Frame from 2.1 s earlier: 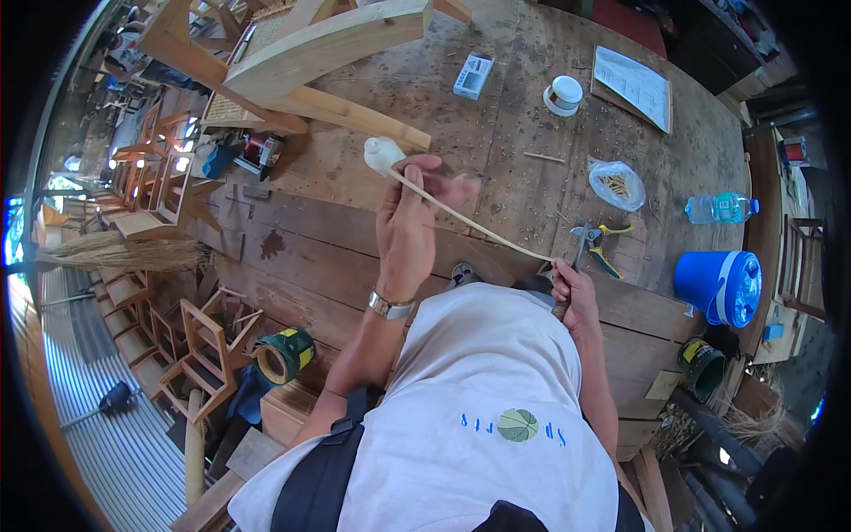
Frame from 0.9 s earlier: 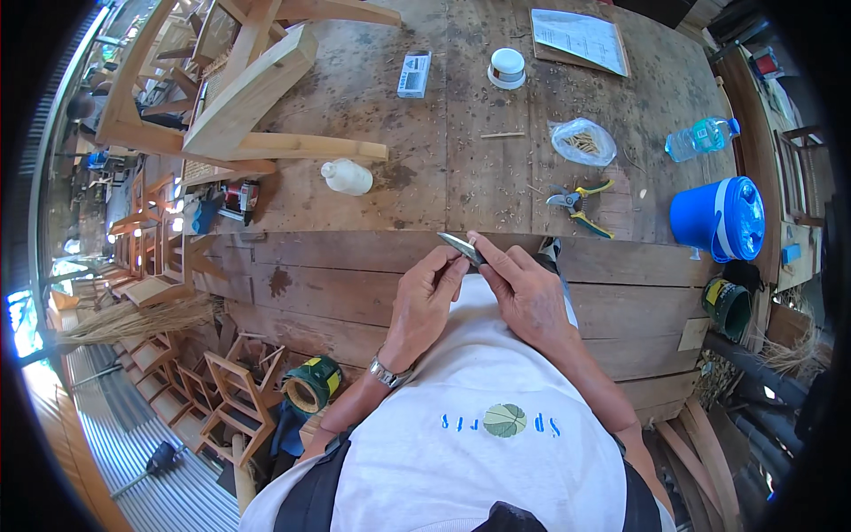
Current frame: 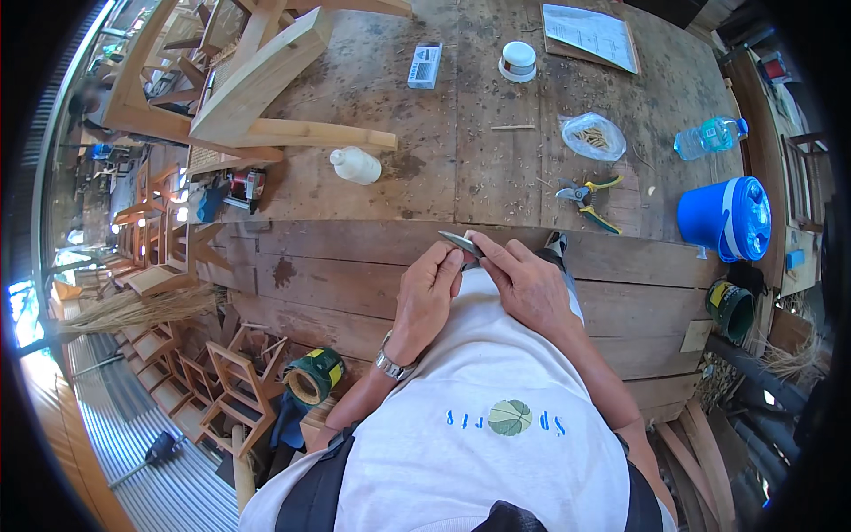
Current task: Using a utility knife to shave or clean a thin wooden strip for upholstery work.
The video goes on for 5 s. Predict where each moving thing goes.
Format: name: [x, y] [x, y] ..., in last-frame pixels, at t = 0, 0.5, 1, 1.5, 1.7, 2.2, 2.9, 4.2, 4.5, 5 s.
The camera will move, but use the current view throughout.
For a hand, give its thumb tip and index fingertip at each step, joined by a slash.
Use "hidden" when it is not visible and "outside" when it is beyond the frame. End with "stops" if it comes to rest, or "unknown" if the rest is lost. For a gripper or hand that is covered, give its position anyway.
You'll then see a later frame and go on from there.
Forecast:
utility knife: [471, 247] [481, 231] [473, 240] [472, 241] [472, 240] [469, 242] [472, 246] [527, 201] [501, 228] [488, 233]
long thin wooden strip: [460, 251] [455, 247] [468, 241] [468, 233] [469, 233] [464, 243] [461, 244] [471, 266] [467, 246] [459, 246]
left hand: [455, 253]/[465, 262] [447, 256]/[456, 273] [461, 244]/[459, 253] [456, 242]/[462, 261] [460, 242]/[464, 259] [454, 243]/[465, 260] [458, 251]/[469, 265] [461, 275]/[468, 285] [463, 255]/[476, 268] [456, 255]/[470, 264]
right hand: [485, 266]/[473, 232] [494, 251]/[487, 223] [487, 256]/[478, 224] [488, 256]/[477, 224] [489, 255]/[478, 226] [484, 256]/[472, 225] [488, 261]/[473, 229] [528, 213]/[523, 190] [507, 240]/[498, 220] [499, 245]/[484, 219]

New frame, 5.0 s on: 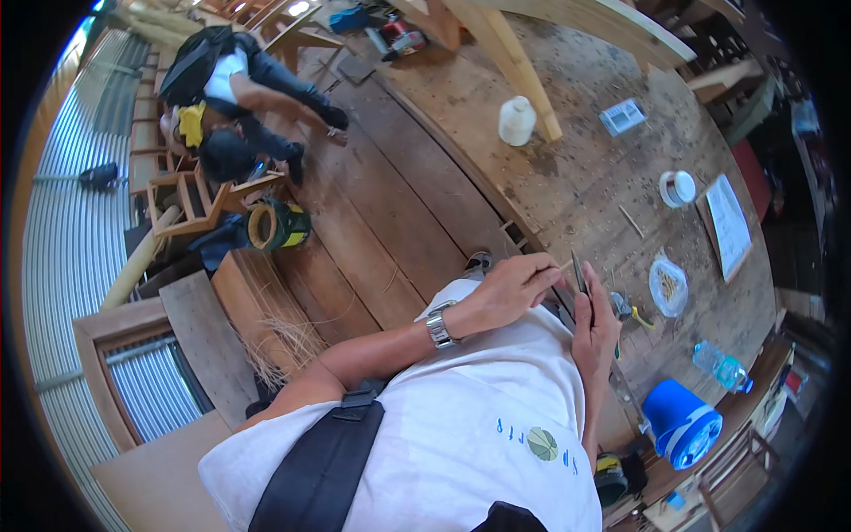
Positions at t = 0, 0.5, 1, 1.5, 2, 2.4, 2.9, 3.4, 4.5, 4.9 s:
utility knife: [581, 279] [581, 295] [580, 287] [581, 300] [622, 296] [585, 301] [584, 294] [588, 294] [594, 285] [620, 291]
long thin wooden strip: [562, 269] [586, 295] [587, 293] [587, 302] [591, 317] [591, 304] [605, 291] [593, 300] [593, 289] [600, 297]
left hand: [558, 274]/[553, 288] [567, 295]/[564, 305] [567, 293]/[566, 293] [566, 298]/[567, 306] [571, 310]/[570, 316] [572, 296]/[572, 309] [580, 288]/[581, 303] [577, 297]/[577, 306] [570, 286]/[561, 295] [579, 292]/[568, 304]
right hand: [582, 294]/[587, 267] [578, 320]/[596, 286] [582, 308]/[594, 283] [578, 321]/[597, 288] [609, 314]/[634, 290] [579, 320]/[603, 287] [582, 315]/[603, 284] [580, 317]/[602, 285] [585, 310]/[606, 281] [605, 305]/[624, 285]

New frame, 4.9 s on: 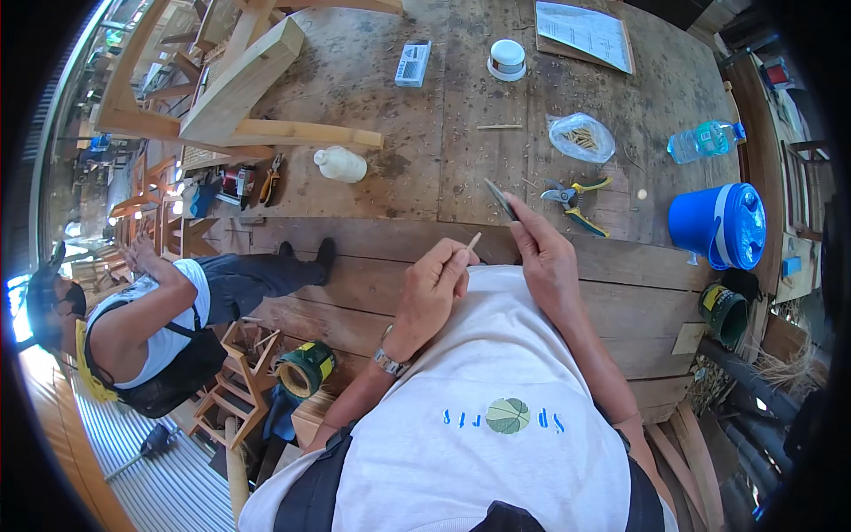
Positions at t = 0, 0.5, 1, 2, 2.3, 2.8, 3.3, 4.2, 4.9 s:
utility knife: [508, 209] [520, 221] [552, 203] [630, 180] [643, 210] [640, 210] [539, 191] [429, 259] [424, 264]
long thin wooden strip: [472, 243] [487, 245] [509, 227] [496, 186] [481, 160] [488, 162] stops
short wooden stick: [500, 126] [500, 126] [500, 126] [500, 126] [500, 126] [500, 118] [461, 202] [392, 271] [396, 279]
left hand: [465, 251]/[470, 267] [476, 247]/[475, 270] [496, 232]/[490, 238] [511, 183]/[510, 183] [507, 146]/[508, 144] [497, 125]/[497, 125] [479, 209]/[482, 209] [422, 267]/[437, 273] [418, 275]/[430, 280]
right hand: [506, 233]/[506, 200] [494, 233]/[488, 240] [528, 208]/[525, 217] [617, 182]/[610, 184] [633, 219]/[629, 217] [634, 221]/[632, 219] [539, 200]/[533, 186] [445, 274]/[432, 238] [441, 278]/[424, 245]

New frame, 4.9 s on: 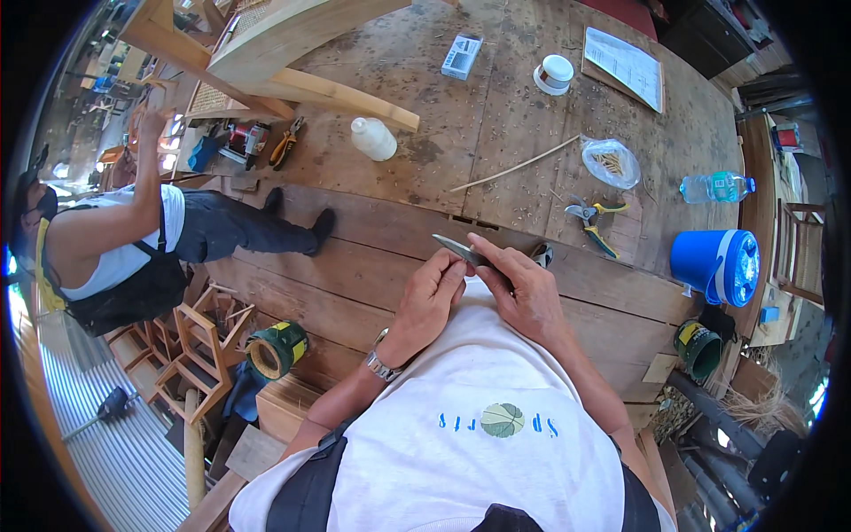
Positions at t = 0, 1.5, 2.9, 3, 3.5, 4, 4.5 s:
utility knife: [469, 255] [457, 248] [454, 248] [478, 224] [454, 247] stops
short wooden stick: [464, 265] [446, 252] [444, 256] stops
left hand: [461, 266]/[470, 273] [444, 253]/[456, 267] [447, 259]/[456, 276] [441, 265]/[452, 284] [447, 263]/[457, 277] [442, 258]/[455, 268] [440, 256]/[454, 270]
right hand: [483, 273]/[475, 236] [476, 268]/[462, 231] [475, 269]/[459, 237] [477, 257]/[462, 229] [475, 261]/[465, 232] [474, 270]/[458, 238] [474, 268]/[457, 236]

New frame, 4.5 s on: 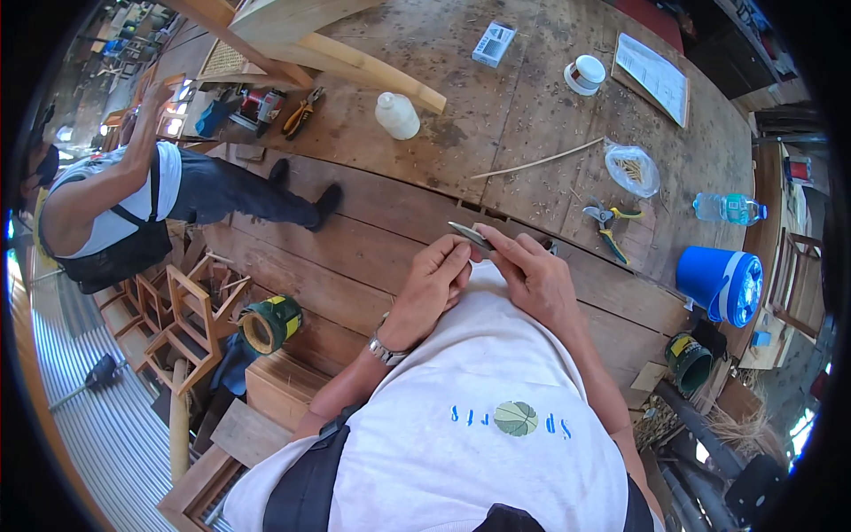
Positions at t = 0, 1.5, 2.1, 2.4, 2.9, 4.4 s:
utility knife: [479, 239] [480, 224] [486, 207] [485, 206] [485, 217] [474, 251]
left hand: [465, 245]/[477, 261] [469, 232]/[481, 245] [476, 220]/[490, 232] [477, 218]/[491, 229] [471, 224]/[486, 230] [464, 257]/[469, 267]
right hand: [497, 261]/[483, 227] [495, 241]/[487, 213] [497, 226]/[489, 198] [497, 224]/[489, 196] [497, 233]/[490, 206] [495, 270]/[481, 234]

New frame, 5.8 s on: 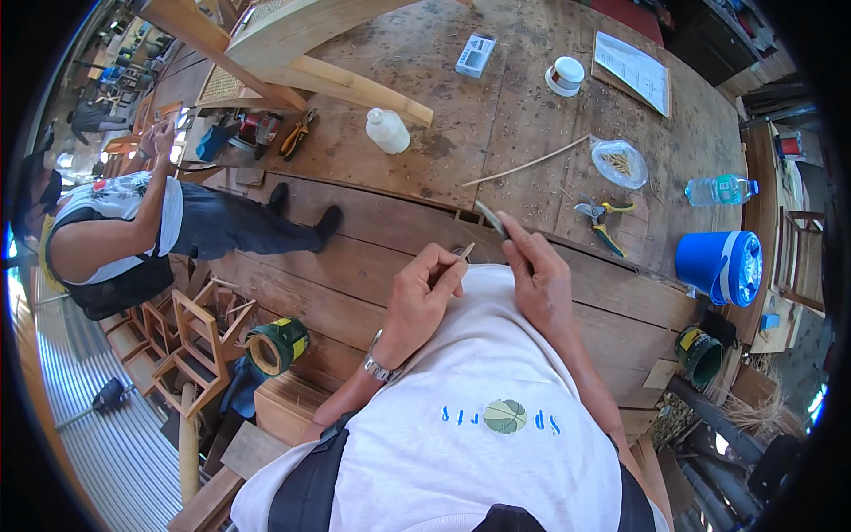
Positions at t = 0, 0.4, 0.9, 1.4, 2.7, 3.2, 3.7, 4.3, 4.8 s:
utility knife: [497, 226] [478, 248] [518, 238] [503, 221] [473, 225] [518, 193] [478, 232] stops
short wooden stick: [465, 253] [466, 253] [476, 251] [438, 224] [464, 219] [468, 228] [471, 238] [470, 229] [472, 221]
left hand: [461, 266]/[459, 272] [464, 262]/[458, 268] [466, 259]/[461, 256] [430, 203]/[449, 200] [455, 228]/[469, 244] [471, 254]/[478, 272] [467, 238]/[478, 252] [466, 232]/[476, 247] [465, 230]/[478, 247]
right hand: [504, 248]/[505, 214] [497, 265]/[484, 234] [491, 243]/[490, 243] [500, 236]/[494, 225] [492, 246]/[479, 208] [523, 216]/[522, 185] [493, 253]/[481, 218] stops

